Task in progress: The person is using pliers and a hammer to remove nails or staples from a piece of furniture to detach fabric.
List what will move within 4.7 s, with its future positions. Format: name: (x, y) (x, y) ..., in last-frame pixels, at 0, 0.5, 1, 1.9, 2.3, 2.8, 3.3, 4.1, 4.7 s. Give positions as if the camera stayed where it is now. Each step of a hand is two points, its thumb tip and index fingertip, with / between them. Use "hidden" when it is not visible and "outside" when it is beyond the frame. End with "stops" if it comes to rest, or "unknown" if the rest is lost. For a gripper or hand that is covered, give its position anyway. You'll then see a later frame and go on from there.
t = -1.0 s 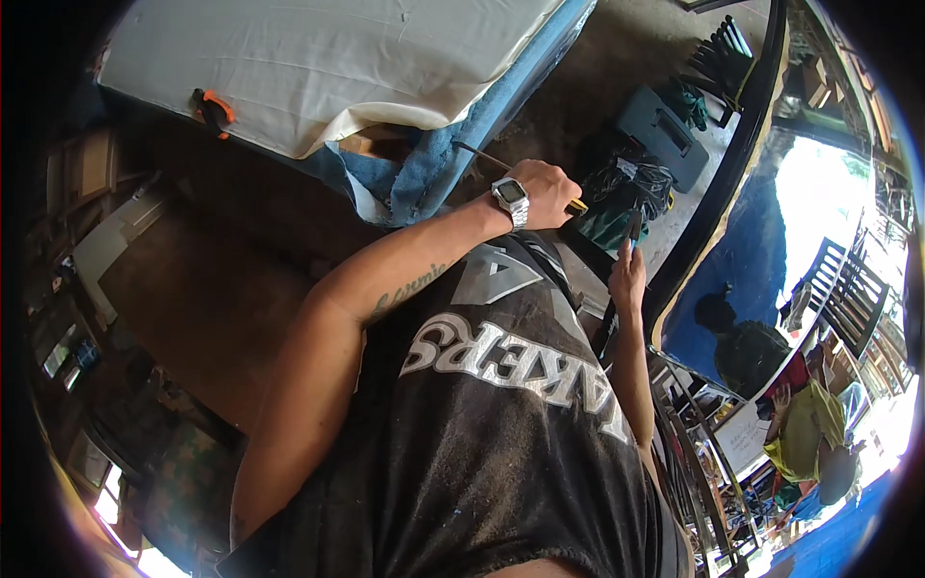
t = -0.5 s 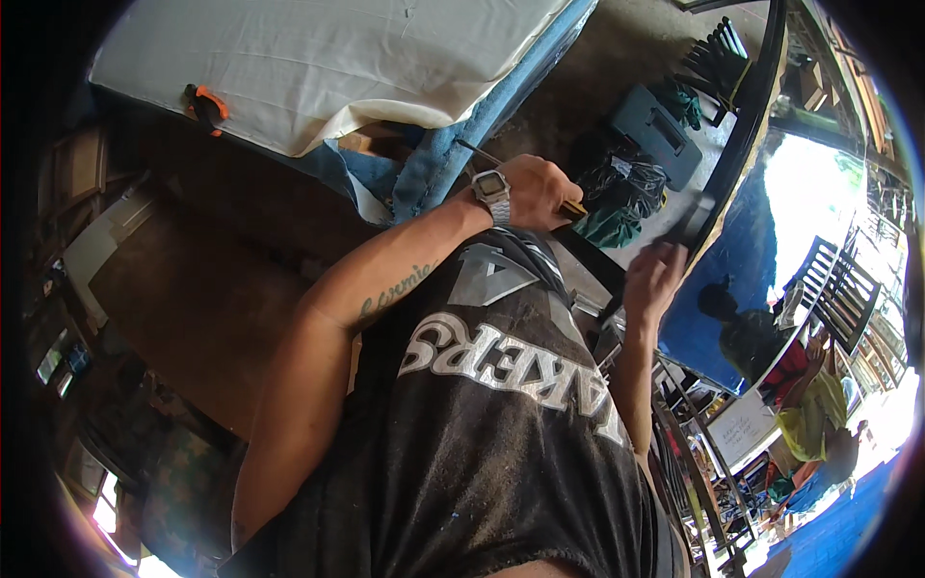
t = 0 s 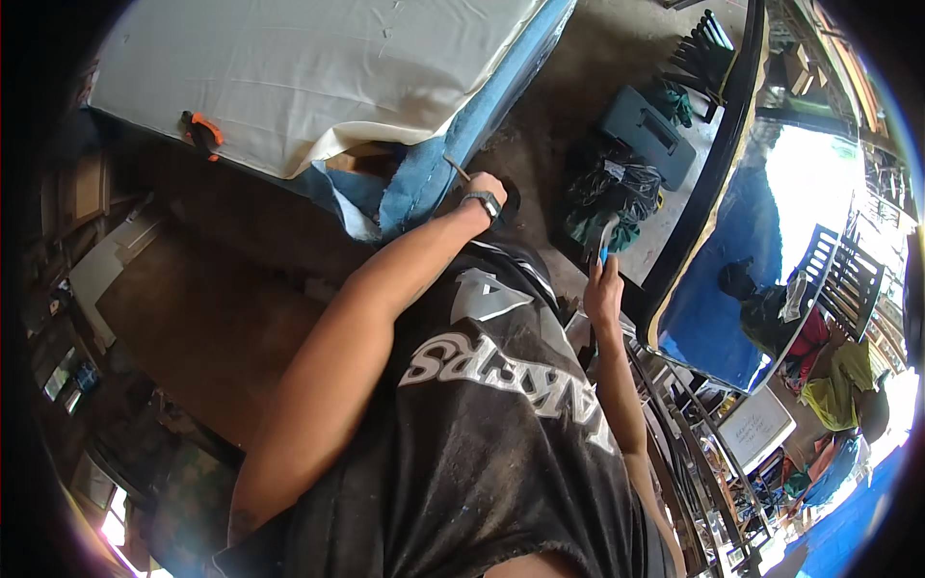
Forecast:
claw hammer with blue and black handle: (603, 257) (607, 250) (594, 215) (622, 245) (629, 235) (688, 230) (692, 245) (592, 196) (201, 245)
screwdriver with yellow and black handle: (465, 176) (520, 178) (522, 168) (533, 163) (533, 164) (531, 161) (533, 160) (512, 187) (171, 237)
left hand: (499, 205)/(494, 203) (561, 207)/(553, 199) (568, 192)/(562, 183) (574, 194)/(567, 184) (581, 194)/(570, 182) (589, 190)/(565, 181) (593, 185)/(564, 176) (544, 213)/(522, 175) (182, 225)/(181, 218)
right hand: (594, 260)/(598, 262) (600, 251)/(603, 260) (583, 214)/(583, 220) (620, 239)/(615, 254) (626, 232)/(621, 245) (694, 211)/(671, 209) (639, 210)/(640, 206) (596, 198)/(575, 189) (244, 133)/(256, 102)

